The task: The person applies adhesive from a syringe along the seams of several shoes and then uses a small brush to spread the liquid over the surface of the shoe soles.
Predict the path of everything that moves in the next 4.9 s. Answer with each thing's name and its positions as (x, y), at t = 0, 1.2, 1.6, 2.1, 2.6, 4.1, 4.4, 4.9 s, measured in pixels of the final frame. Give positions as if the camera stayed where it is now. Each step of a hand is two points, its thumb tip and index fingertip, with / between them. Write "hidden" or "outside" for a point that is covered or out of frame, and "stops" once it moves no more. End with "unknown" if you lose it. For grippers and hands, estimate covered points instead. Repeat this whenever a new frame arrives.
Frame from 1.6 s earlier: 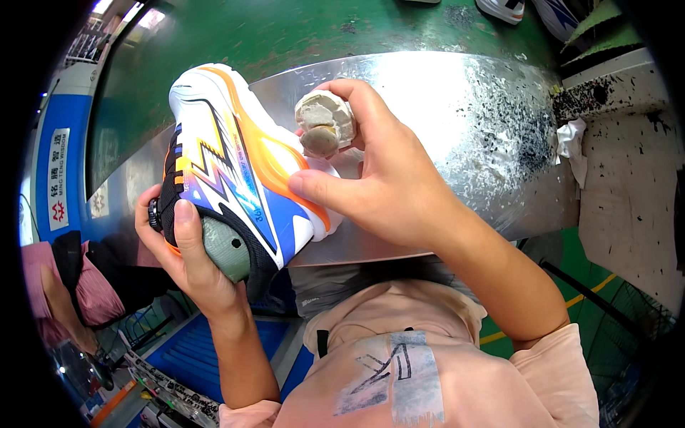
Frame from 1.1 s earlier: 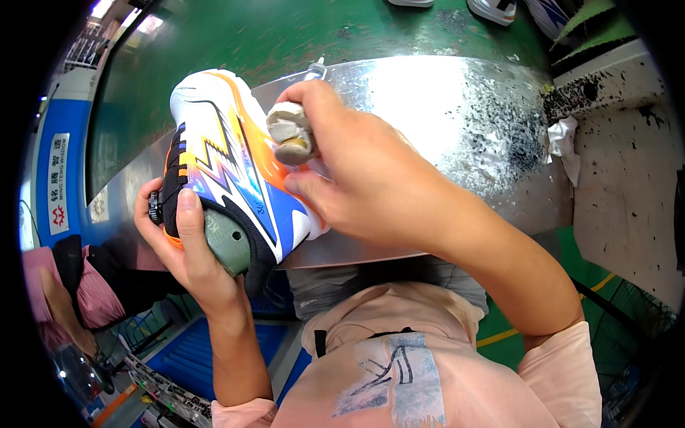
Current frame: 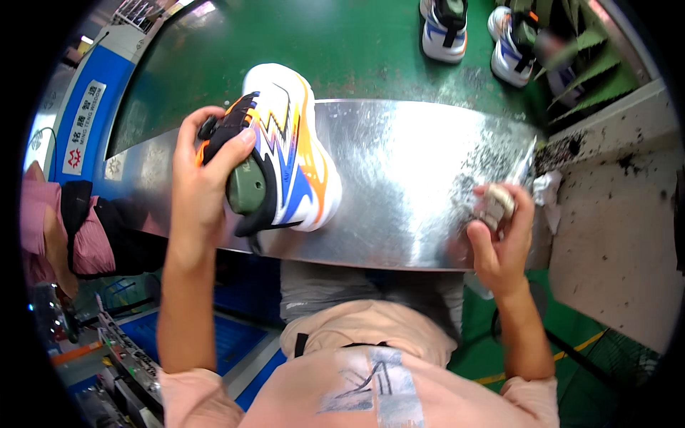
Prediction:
white sneaker with orange and blue accents: (276, 150) (424, 6) stops
glue syringe with tape-wrapped grip: (499, 200) (513, 202) (500, 220) (545, 232) (526, 228) (501, 232) (526, 238) (548, 215)
left hand: (248, 130)/(229, 111) (292, 85)/(285, 67) (290, 85)/(279, 74) (287, 86)/(277, 77) (283, 82)/(274, 70) (286, 83)/(276, 72) stops
right hand: (465, 225)/(498, 184) (476, 219)/(506, 193) (464, 249)/(489, 216) (575, 243)/(548, 218) (529, 244)/(524, 216) (478, 255)/(493, 212) (536, 253)/(515, 220) (573, 230)/(546, 209)

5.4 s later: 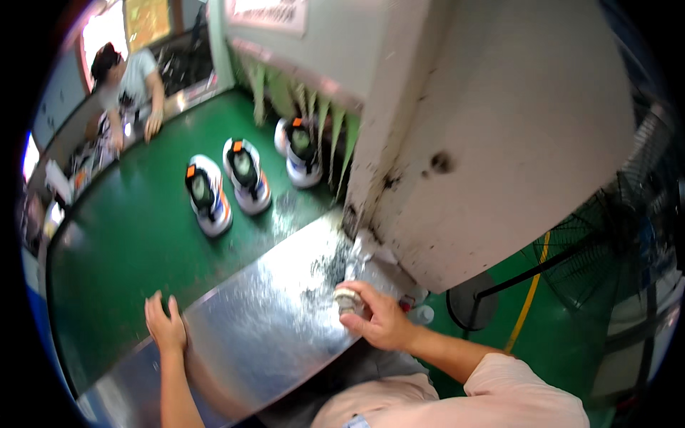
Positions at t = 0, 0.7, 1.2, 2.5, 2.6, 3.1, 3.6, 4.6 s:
glue syringe with tape-wrapped grip: (348, 297) (323, 304) (347, 303) (377, 294) (379, 294) (383, 269) (373, 296) (361, 298)
right hand: (344, 316)/(342, 288) (318, 324)/(317, 291) (349, 308)/(340, 294) (382, 303)/(368, 284) (389, 290)/(368, 279) (409, 250)/(374, 260) (381, 305)/(373, 291) (369, 308)/(355, 288)

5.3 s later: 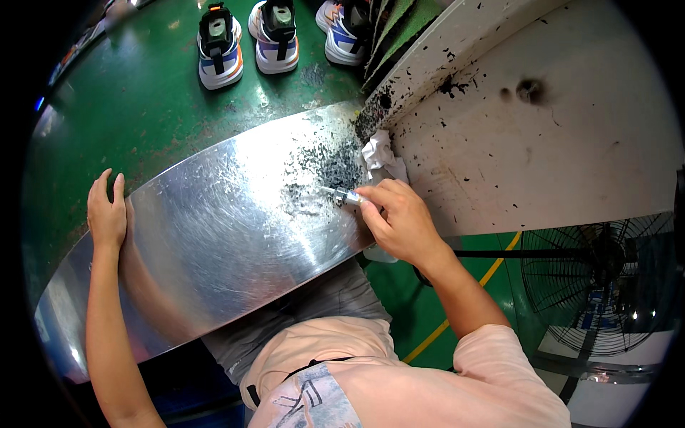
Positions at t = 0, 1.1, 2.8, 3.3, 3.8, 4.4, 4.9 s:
glue syringe with tape-wrapped grip: (352, 198) (341, 201) (327, 196) (319, 190) (326, 204) (321, 206) (318, 207)
right hand: (367, 204)/(361, 193) (326, 220)/(329, 181) (313, 227)/(322, 190) (312, 227)/(315, 193) (302, 237)/(315, 196) (302, 231)/(315, 194) (301, 228)/(311, 190)

